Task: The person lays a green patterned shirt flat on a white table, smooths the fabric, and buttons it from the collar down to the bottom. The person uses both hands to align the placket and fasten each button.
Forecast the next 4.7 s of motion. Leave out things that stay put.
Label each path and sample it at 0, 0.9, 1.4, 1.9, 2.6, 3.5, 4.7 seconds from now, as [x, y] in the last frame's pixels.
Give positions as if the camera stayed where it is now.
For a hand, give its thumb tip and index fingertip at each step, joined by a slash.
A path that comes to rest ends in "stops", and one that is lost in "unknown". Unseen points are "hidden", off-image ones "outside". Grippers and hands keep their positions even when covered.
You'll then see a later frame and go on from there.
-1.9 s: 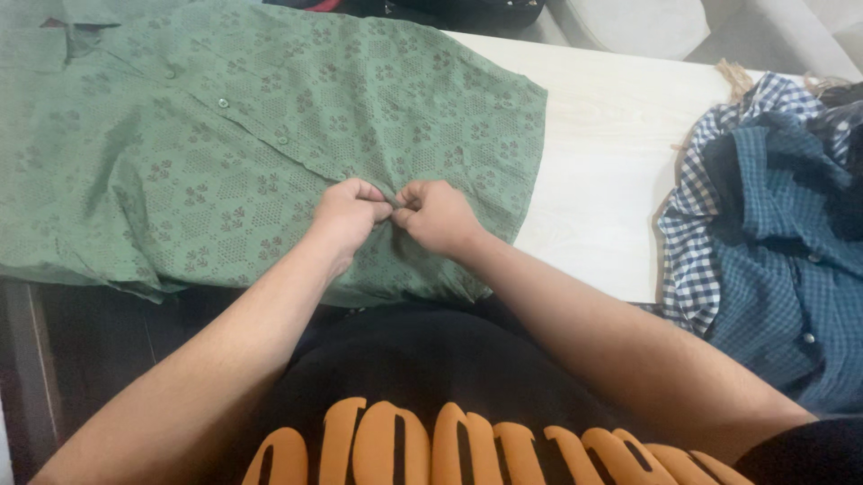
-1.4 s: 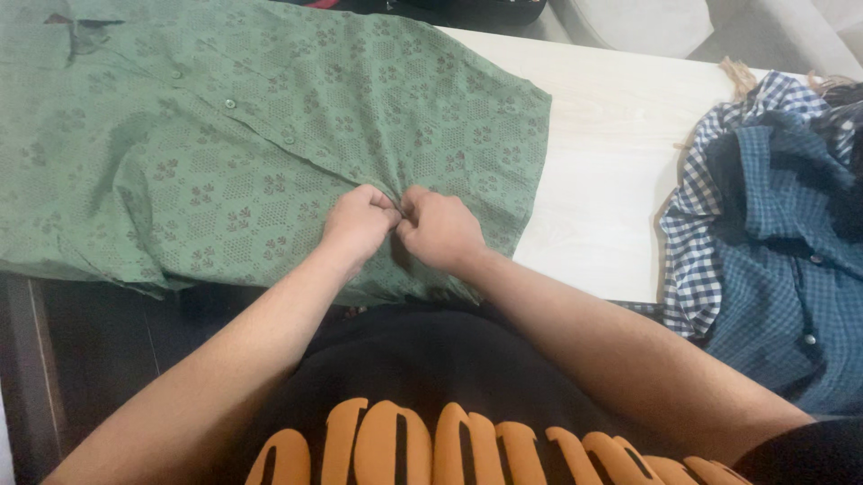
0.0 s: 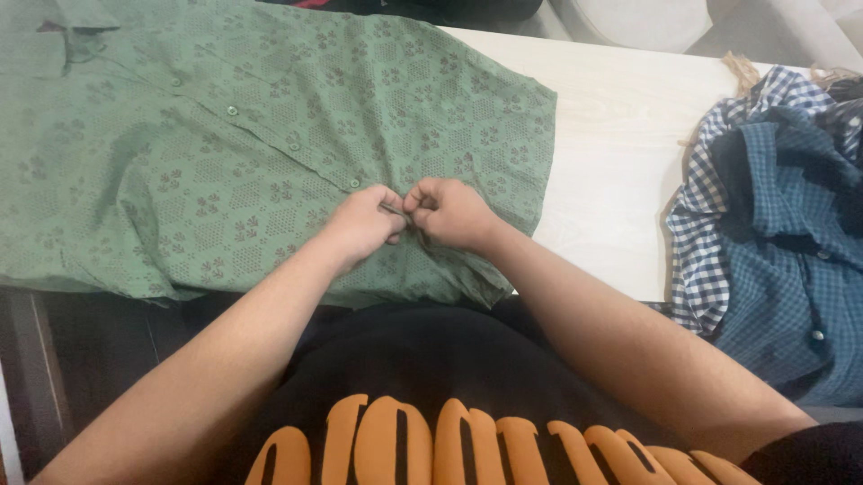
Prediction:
green patterned shirt: [293, 145] [289, 136] [295, 115] [314, 110] [342, 121] [425, 152] [476, 152]
left hand: [402, 223]/[404, 211] [401, 208]/[399, 196] [370, 174]/[365, 150] [368, 173]/[344, 128] [358, 167]/[330, 114] [439, 213]/[419, 170] [298, 142]/[280, 117]
right hand: [419, 214]/[412, 211] [417, 213]/[412, 202] [436, 188]/[431, 180] [507, 139]/[536, 101] [489, 166]/[511, 124] [472, 183]/[492, 127] [511, 192]/[516, 142]

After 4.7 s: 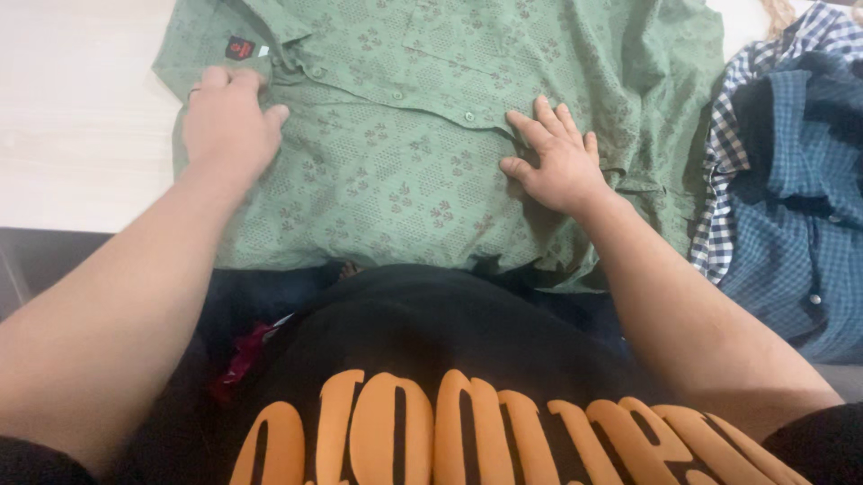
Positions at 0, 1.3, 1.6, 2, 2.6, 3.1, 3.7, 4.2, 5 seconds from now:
green patterned shirt: [469, 124] [477, 138] [480, 139] [474, 135] [475, 120] [465, 105] [471, 127] [488, 123] [491, 132]
left hand: [282, 109]/[263, 83] [320, 91]/[278, 73] [299, 64]/[279, 27] [244, 37]/[240, 28] [239, 95]/[162, 69] [280, 79]/[242, 27] [287, 85]/[281, 75] [340, 91]/[339, 76] [324, 97]/[307, 71]
right hand: [505, 167]/[512, 115] [372, 143]/[363, 128] [370, 165]/[356, 151] [381, 168]/[365, 160] [398, 168]/[378, 133] [423, 187]/[406, 147] [404, 156]/[400, 146] [338, 60]/[355, 85] [356, 92]/[364, 104]

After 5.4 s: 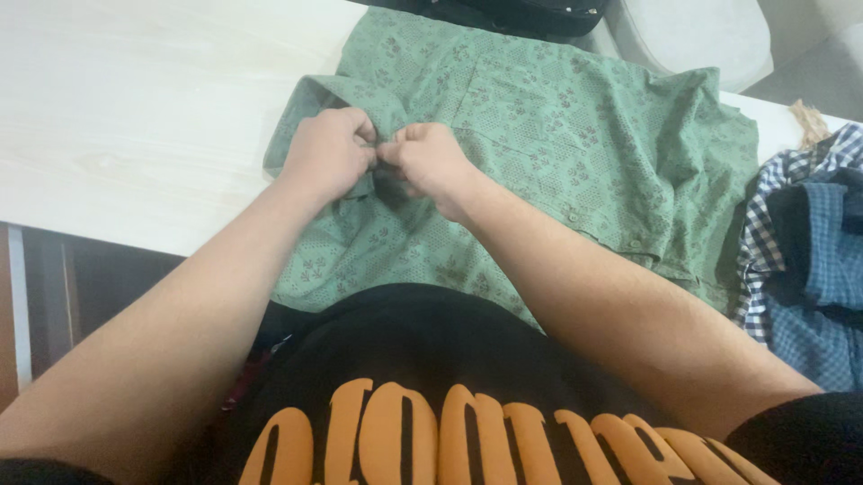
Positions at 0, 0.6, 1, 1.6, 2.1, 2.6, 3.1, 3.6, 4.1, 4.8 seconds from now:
green patterned shirt: [512, 185] [507, 184] [507, 186] [509, 183] [503, 192] [503, 192] [504, 186] [501, 194] stops
left hand: [371, 157]/[368, 143] [380, 159]/[378, 142] [379, 154]/[378, 134] [392, 164]/[383, 136] [380, 157]/[373, 124] [386, 161]/[375, 134] [390, 163]/[378, 138] [390, 163]/[401, 122] [388, 174]/[395, 165] [390, 184]/[401, 178]
right hand: [384, 148]/[392, 159] [394, 156]/[402, 171] [395, 150]/[406, 158] [404, 160]/[418, 170] [398, 170]/[415, 180] [399, 174]/[413, 167] [398, 177]/[414, 169] [396, 175]/[408, 159] [403, 179]/[401, 168] [404, 187]/[402, 176]

